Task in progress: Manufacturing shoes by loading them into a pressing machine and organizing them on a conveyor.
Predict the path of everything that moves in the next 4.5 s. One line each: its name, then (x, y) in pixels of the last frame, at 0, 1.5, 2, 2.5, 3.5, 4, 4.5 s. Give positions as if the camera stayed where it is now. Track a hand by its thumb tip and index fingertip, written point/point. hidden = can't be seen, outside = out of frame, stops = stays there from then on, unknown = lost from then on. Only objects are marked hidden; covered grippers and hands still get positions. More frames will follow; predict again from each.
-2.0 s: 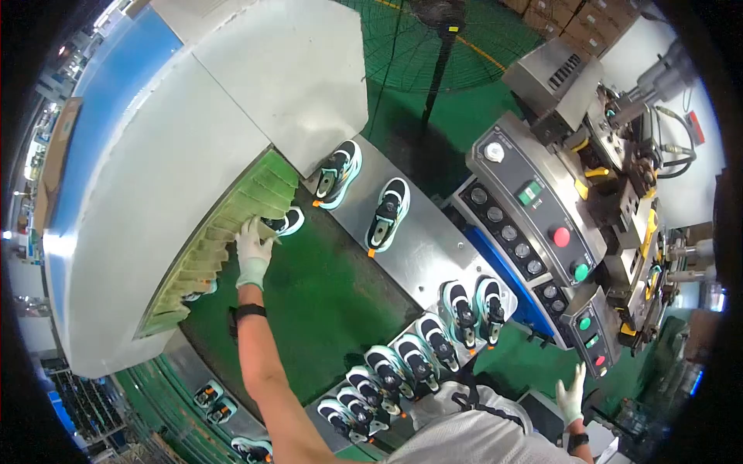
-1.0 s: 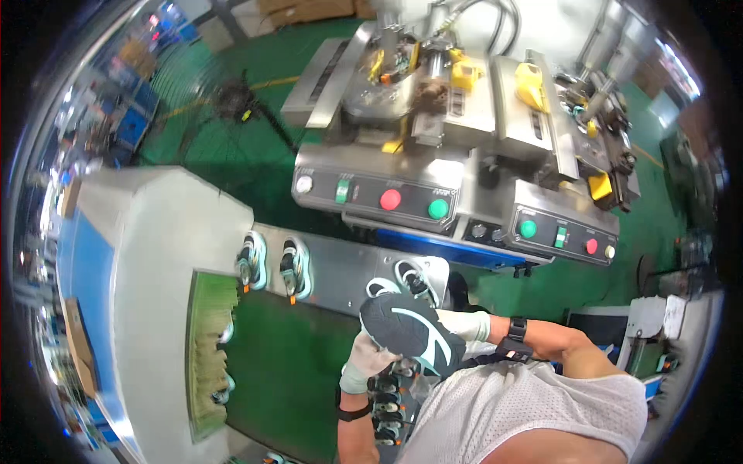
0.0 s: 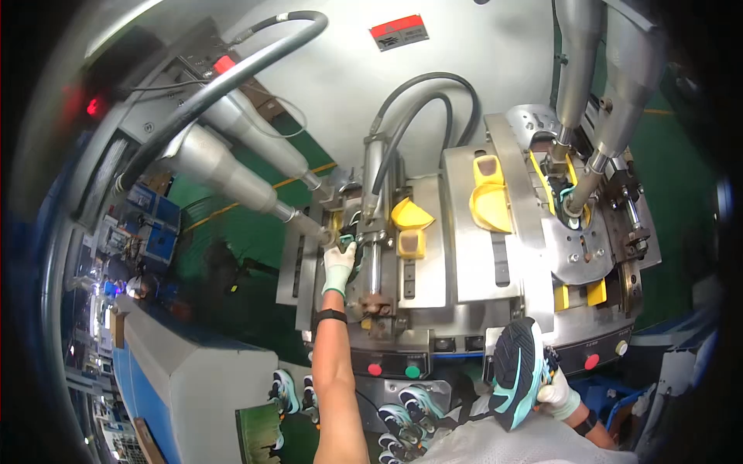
black and mint sneaker: (519, 371) (377, 219) (341, 255) (341, 255) hidden hidden hidden
black and mint sneaker: (348, 235) (387, 423) (394, 424) (374, 451) (630, 443) hidden hidden
left hand: (353, 244)/(333, 235) (391, 431)/(388, 431) (395, 431)/(399, 425) (376, 455)/(374, 452) (620, 440)/(628, 420) unknown
right hand: (533, 398)/(519, 353) (364, 220)/(372, 218) (422, 365)/(401, 345) (428, 413)/(425, 390) unknown

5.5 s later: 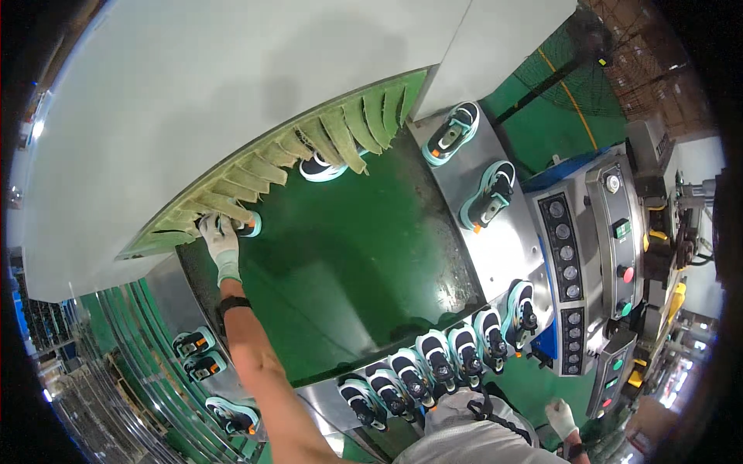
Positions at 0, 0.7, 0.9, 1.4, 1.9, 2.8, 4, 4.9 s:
black and mint sneaker: (236, 223) (551, 357) (617, 374) (617, 427) (617, 435) (643, 326) hidden hidden
black and mint sneaker: hidden hidden hidden (655, 348) (638, 311) (545, 336) (542, 319) (542, 319)
black and mint sneaker: (329, 165) (329, 165) (329, 165) (329, 165) (329, 165) (329, 165) (348, 167) (530, 358)
left hand: (223, 219)/(212, 212) (533, 360)/(538, 350) (602, 381)/(613, 373) (653, 339)/(658, 326) (637, 312)/(640, 298) (534, 343)/(526, 325) (345, 176)/(327, 153) (492, 367)/(505, 339)
right hand: (547, 408)/(550, 408) (513, 376)/(530, 344) (577, 381)/(581, 363) (598, 428)/(597, 413) (594, 435)/(592, 424) (638, 309)/(635, 314) (536, 430)/(552, 420) (520, 388)/(535, 345)

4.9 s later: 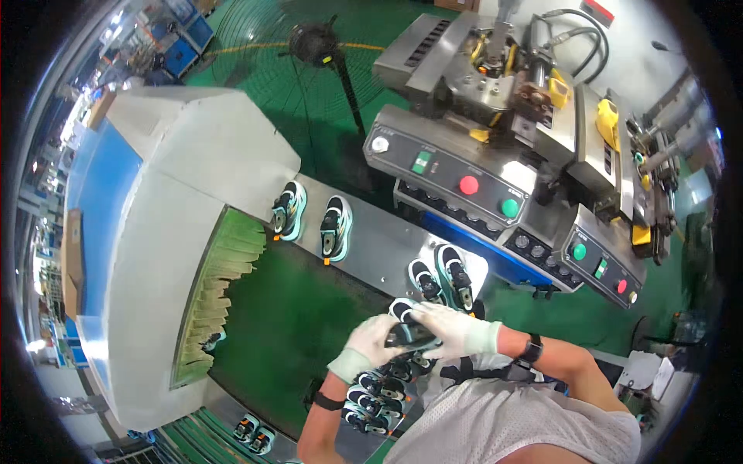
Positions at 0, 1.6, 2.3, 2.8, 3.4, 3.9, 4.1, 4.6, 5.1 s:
black and mint sneaker: (492, 60) (471, 82) (436, 281) (416, 307) (398, 342) (365, 359) (360, 352) (526, 340) (635, 403)
black and mint sneaker: (426, 284) (426, 284) (426, 284) (426, 284) (426, 284) (425, 283) (418, 283) (550, 351) (595, 459)
black and mint sneaker: (412, 326) (589, 224) (499, 90) (468, 95) (484, 83) (484, 83) (484, 83) hidden hidden
left hand: (402, 347)/(396, 321) (464, 80)/(445, 69) (419, 298)/(396, 296) (420, 320)/(400, 327) (400, 347)/(382, 348) (357, 365)/(345, 365) (355, 356)/(338, 353) (516, 342)/(509, 323) (623, 402)/(638, 389)
right hand: (429, 353)/(415, 312) (590, 254)/(578, 238) (479, 89)/(480, 89) (447, 98)/(447, 103) (491, 215)/(492, 191) (429, 302)/(436, 273) (422, 296)/(430, 279) (549, 362)/(554, 353) (589, 459)/outside

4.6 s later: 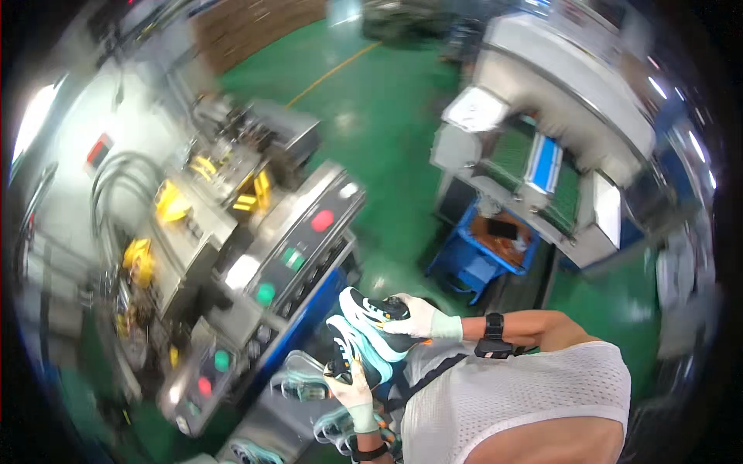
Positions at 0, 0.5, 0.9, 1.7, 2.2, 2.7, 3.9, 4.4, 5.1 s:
black and mint sneaker: (354, 351) (505, 156) (521, 150) hidden hidden hidden hidden hidden hidden
black and mint sneaker: (377, 321) (567, 202) (576, 177) hidden hidden hidden hidden hidden hidden
black and mint sneaker: hidden hidden hidden hidden hidden hidden (233, 175) (229, 175) (308, 395)
black and mint sneaker: outside outside outside outside outside outside (374, 199) (340, 174) (252, 168)
left hand: (356, 360)/(338, 359) (499, 175)/(487, 154) (515, 172)/(499, 148) outside outside outside (234, 185)/(220, 192) (225, 199)/(225, 200) (336, 415)/(328, 417)
right hand: (387, 329)/(390, 303) (563, 213)/(577, 207) (564, 183)/(583, 175) (378, 324)/(364, 314) (393, 280)/(393, 276) (353, 392)/(343, 383) (395, 233)/(386, 227) (365, 200)/(356, 193) (241, 176)/(244, 177)

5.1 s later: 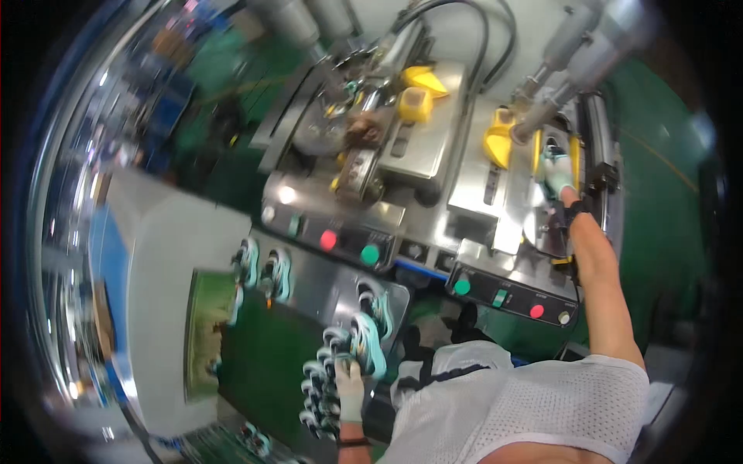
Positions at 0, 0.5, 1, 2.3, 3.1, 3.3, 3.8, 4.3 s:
black and mint sneaker: (366, 345) (338, 320) (348, 311) stops
black and mint sneaker: hidden hidden hidden (358, 121) (358, 121) (358, 118) (308, 179) (331, 345)
black and mint sneaker: (556, 166) (574, 152) stops
black and mint sneaker: (236, 305) (236, 305) (236, 305) (320, 369) (465, 279) (471, 289) (435, 247) (383, 127)
left hand: (353, 364)/(347, 354) (344, 332)/(328, 326) (301, 329)/(292, 321) (264, 381)/(275, 356) (339, 147)/(327, 132) (363, 136)/(346, 121) (302, 195)/(289, 184) (329, 353)/(314, 355)
right hand: (543, 157)/(543, 159) (473, 268)/(476, 234) (461, 317)/(455, 289) (324, 368)/(330, 361) (463, 311)/(467, 257) (477, 315)/(486, 268) (437, 269)/(437, 235) (375, 130)/(376, 127)

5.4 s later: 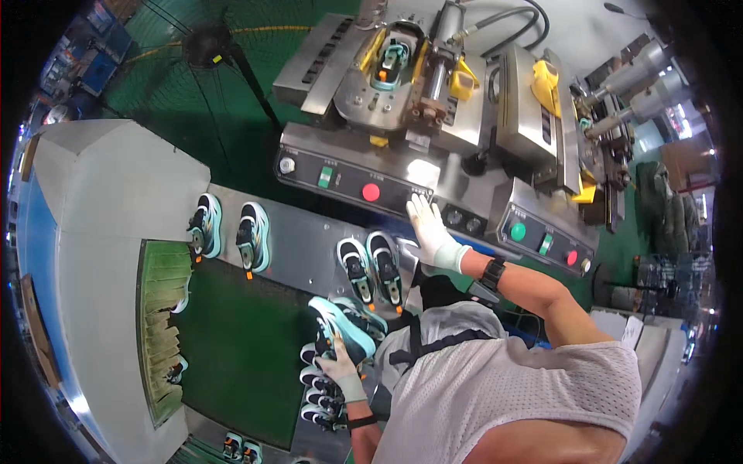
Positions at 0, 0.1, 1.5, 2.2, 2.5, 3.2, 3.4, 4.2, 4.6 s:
black and mint sneaker: (384, 267) (384, 267) (390, 268) (437, 301) (544, 367) (573, 416) (588, 420) hidden hidden
black and mint sneaker: (341, 329) (341, 330) (338, 326) (381, 314) (529, 335) (605, 370) (604, 375) hidden hidden
left hand: (337, 339)/(320, 350) (337, 338)/(320, 348) (331, 333)/(306, 334) (362, 324)/(353, 315) (516, 342)/(512, 319) (600, 374)/(611, 358) (586, 377)/(600, 360) (266, 332)/(259, 327) (189, 305)/(174, 303)
right hand: (411, 245)/(410, 209) (406, 261)/(411, 221) (381, 276)/(380, 267) (444, 319)/(438, 315) (539, 381)/(540, 365) (572, 414)/(568, 426) (583, 414)/(588, 426) (490, 332)/(491, 334) (530, 342)/(530, 339)

